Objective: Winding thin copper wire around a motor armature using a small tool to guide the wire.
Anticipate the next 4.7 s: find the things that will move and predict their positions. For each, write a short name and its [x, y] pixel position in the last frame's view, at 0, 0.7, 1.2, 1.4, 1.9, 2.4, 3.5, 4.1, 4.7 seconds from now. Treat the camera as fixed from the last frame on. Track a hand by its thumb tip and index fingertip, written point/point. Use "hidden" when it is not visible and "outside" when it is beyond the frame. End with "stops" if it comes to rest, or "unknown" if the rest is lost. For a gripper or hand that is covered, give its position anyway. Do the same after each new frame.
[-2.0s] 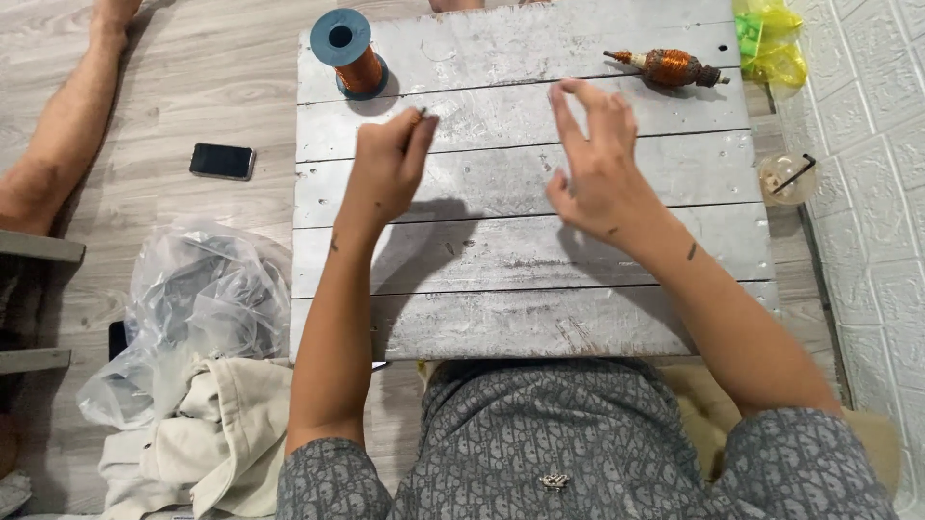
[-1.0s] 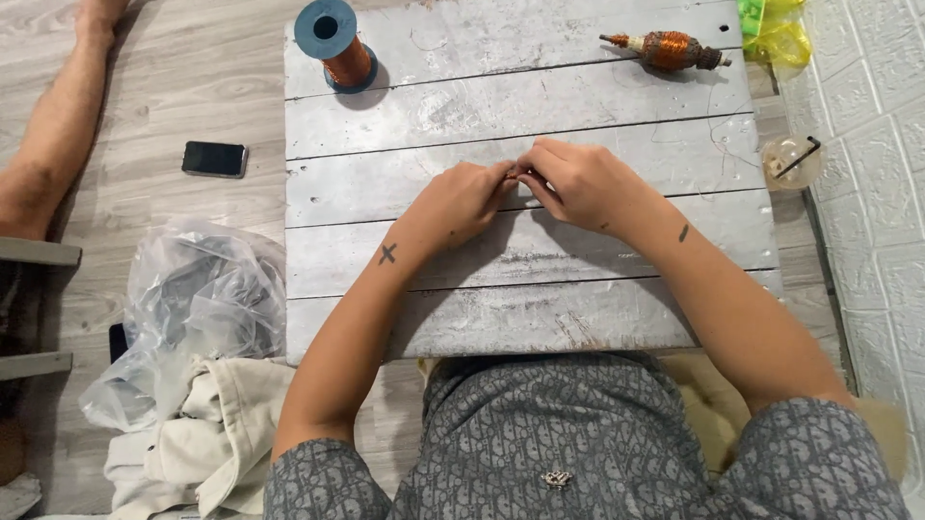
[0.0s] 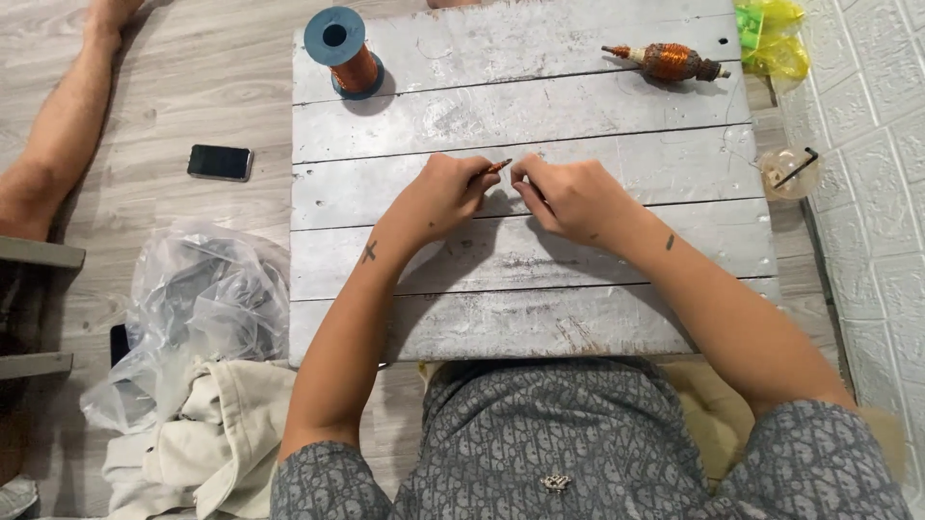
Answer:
thin metal rod wound with copper wire: [491, 169] [516, 176] [512, 165] [505, 154] [506, 162] [519, 195] [502, 158] [521, 196] [498, 151]
left hand: [491, 177]/[489, 187] [518, 179]/[516, 173] [510, 171]/[506, 163] [506, 162]/[505, 155] [506, 164]/[508, 180] [517, 210]/[509, 203] [501, 167]/[491, 166] [523, 195]/[512, 208] [504, 158]/[495, 168]
right hand: [522, 184]/[524, 178] [540, 151]/[535, 151] [533, 166]/[531, 163] [533, 168]/[532, 162] [536, 165]/[532, 163] [530, 177]/[532, 174] [533, 181]/[536, 179] [534, 171]/[534, 166] [534, 175]/[537, 171]

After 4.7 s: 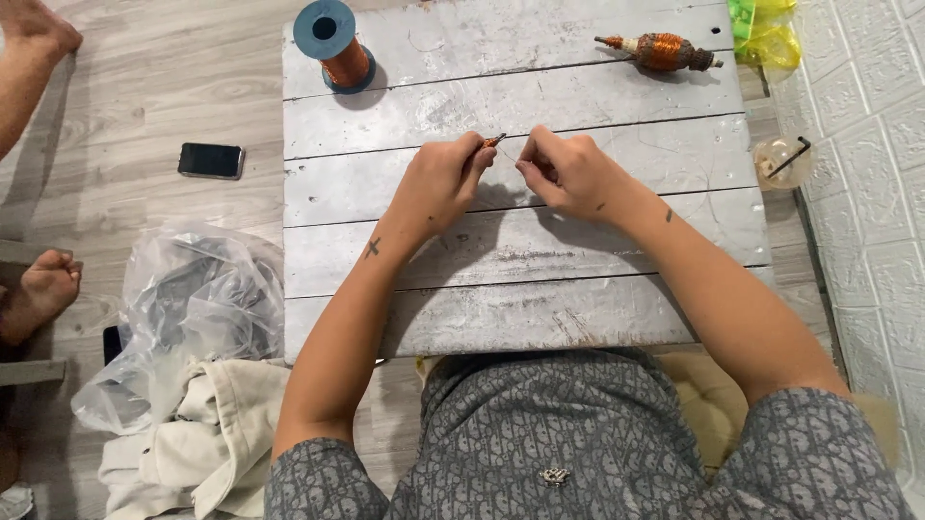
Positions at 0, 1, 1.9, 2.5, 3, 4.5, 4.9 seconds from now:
left hand: [493, 151]/[485, 160] [496, 149]/[503, 154] [494, 156]/[498, 150] [490, 164]/[494, 156] [495, 155]/[491, 152] [488, 163]/[484, 157] [494, 157]/[491, 147]

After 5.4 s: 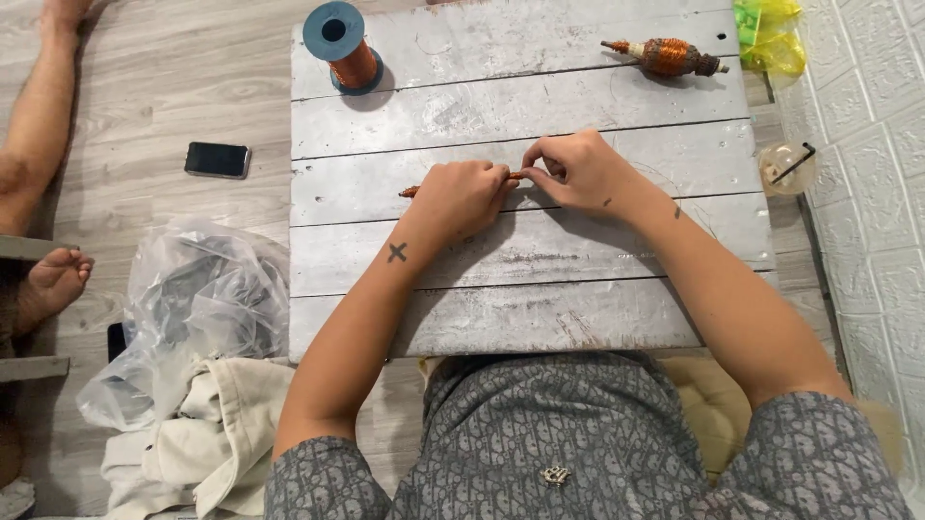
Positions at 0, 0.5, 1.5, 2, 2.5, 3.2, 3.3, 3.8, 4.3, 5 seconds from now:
thin metal rod wound with copper wire: [512, 175] [500, 147] [520, 190] [497, 153] [518, 191] [512, 176] [515, 191] [501, 157] [522, 207] [510, 180]
left hand: [504, 184]/[501, 176] [502, 156]/[497, 153] [510, 195]/[511, 197] [490, 158]/[485, 164] [506, 196]/[501, 201] [508, 176]/[499, 191] [511, 192]/[501, 206] [492, 171]/[487, 172] [514, 207]/[516, 224] [502, 182]/[504, 198]
right hand: [530, 172]/[532, 169] [525, 175]/[527, 167] [531, 168]/[532, 165] [519, 192]/[522, 186] [536, 159]/[533, 156] [526, 175]/[521, 171] [524, 175]/[523, 170] [523, 177]/[526, 177] [533, 171]/[529, 175] [533, 170]/[538, 170]

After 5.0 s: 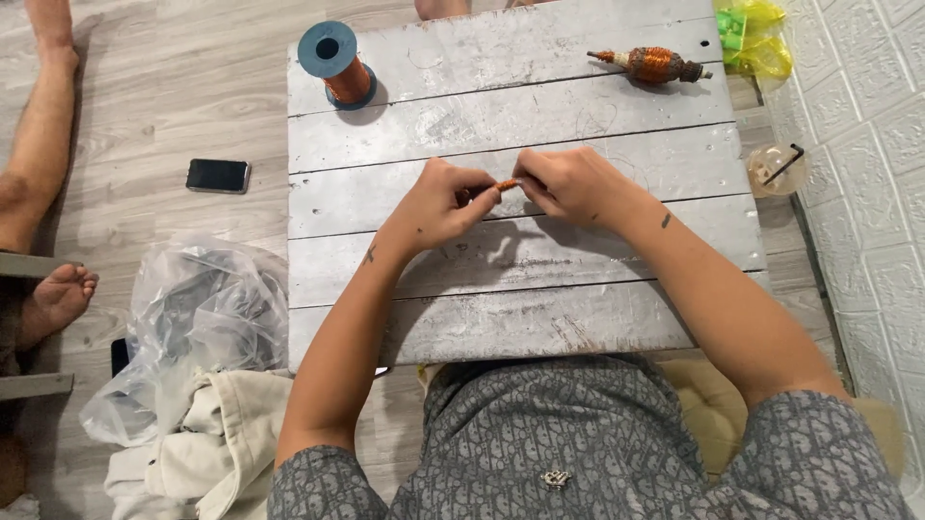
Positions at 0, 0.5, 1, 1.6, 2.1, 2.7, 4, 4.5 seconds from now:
thin metal rod wound with copper wire: [502, 186] [493, 167] [513, 199] [495, 162] [458, 129] [374, 106] [493, 154] [507, 179]
left hand: [494, 188]/[497, 203] [488, 175]/[484, 183] [504, 202]/[501, 211] [491, 171]/[486, 178] [462, 130]/[481, 133] [372, 105]/[399, 116] [493, 158]/[488, 166] [505, 193]/[490, 190]
right hand: [525, 176]/[530, 176] [516, 188]/[517, 185] [520, 181]/[522, 181] [518, 186]/[529, 181] [519, 163]/[519, 159] [531, 141]/[517, 111] [495, 177]/[492, 188] [516, 174]/[516, 170]

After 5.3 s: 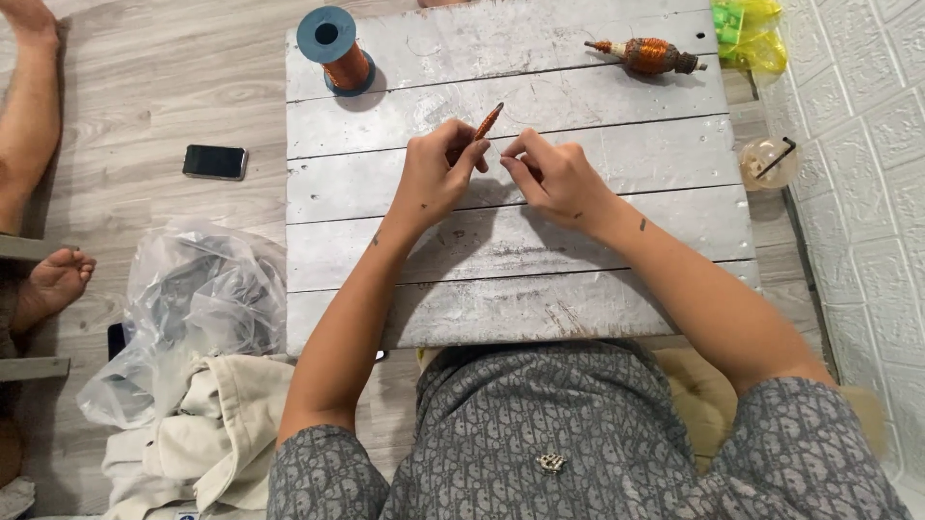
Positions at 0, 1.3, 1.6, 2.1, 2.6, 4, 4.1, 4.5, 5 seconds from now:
thin metal rod wound with copper wire: [484, 127] [516, 193] [492, 142] [508, 197] [479, 135] [492, 142] [501, 179] [493, 141] [513, 188]
left hand: [485, 141]/[484, 148] [502, 193]/[495, 207] [487, 148]/[477, 160] [497, 194]/[492, 208] [473, 141]/[470, 152] [495, 145]/[489, 164] [513, 184]/[497, 198] [493, 152]/[487, 158] [518, 192]/[492, 203]
right hand: [508, 158]/[507, 158] [525, 146]/[522, 147] [513, 174]/[509, 173] [525, 160]/[522, 158] [507, 177]/[506, 171] [514, 163]/[515, 155] [517, 156]/[513, 147] [512, 167]/[511, 159] [516, 153]/[516, 153]

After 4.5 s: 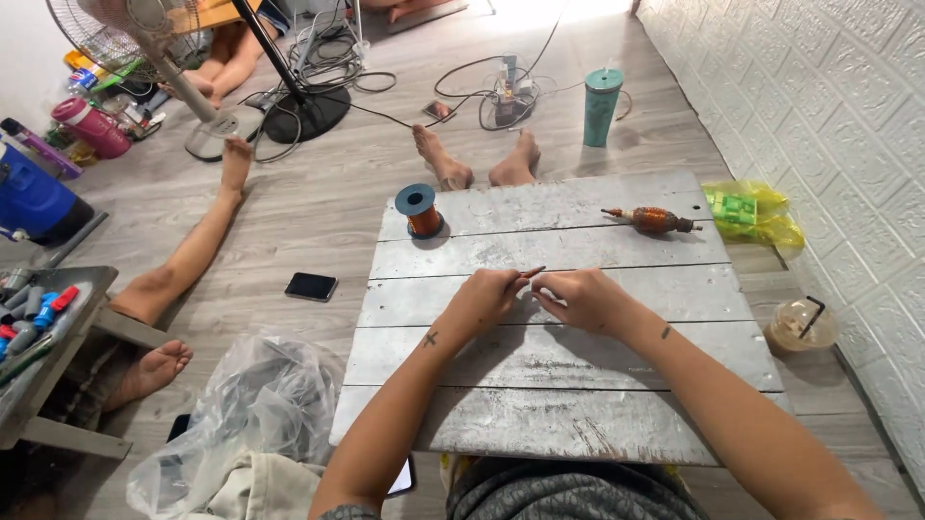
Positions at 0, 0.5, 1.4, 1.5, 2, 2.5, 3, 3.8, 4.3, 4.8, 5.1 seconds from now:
thin metal rod wound with copper wire: [526, 274] [540, 310] [525, 294] [530, 310] [519, 277] [521, 268] [531, 305] [533, 319] [509, 263] [490, 252] [487, 251]
left hand: [525, 282]/[521, 289] [544, 313]/[522, 323] [516, 307]/[521, 315] [521, 320]/[524, 331] [511, 289]/[502, 288] [517, 272]/[509, 273] [519, 312]/[513, 309] [525, 324]/[517, 328] [523, 274]/[523, 274] [508, 256]/[506, 264] [505, 254]/[503, 262]
right hand: [541, 297]/[541, 290] [544, 283]/[544, 283] [540, 294]/[533, 294] [538, 292]/[533, 292] [536, 302]/[537, 297] [539, 293]/[538, 295] [550, 280]/[553, 278] [539, 297]/[549, 300] [541, 299]/[523, 281] [589, 252]/[580, 215] [554, 282]/[543, 245]

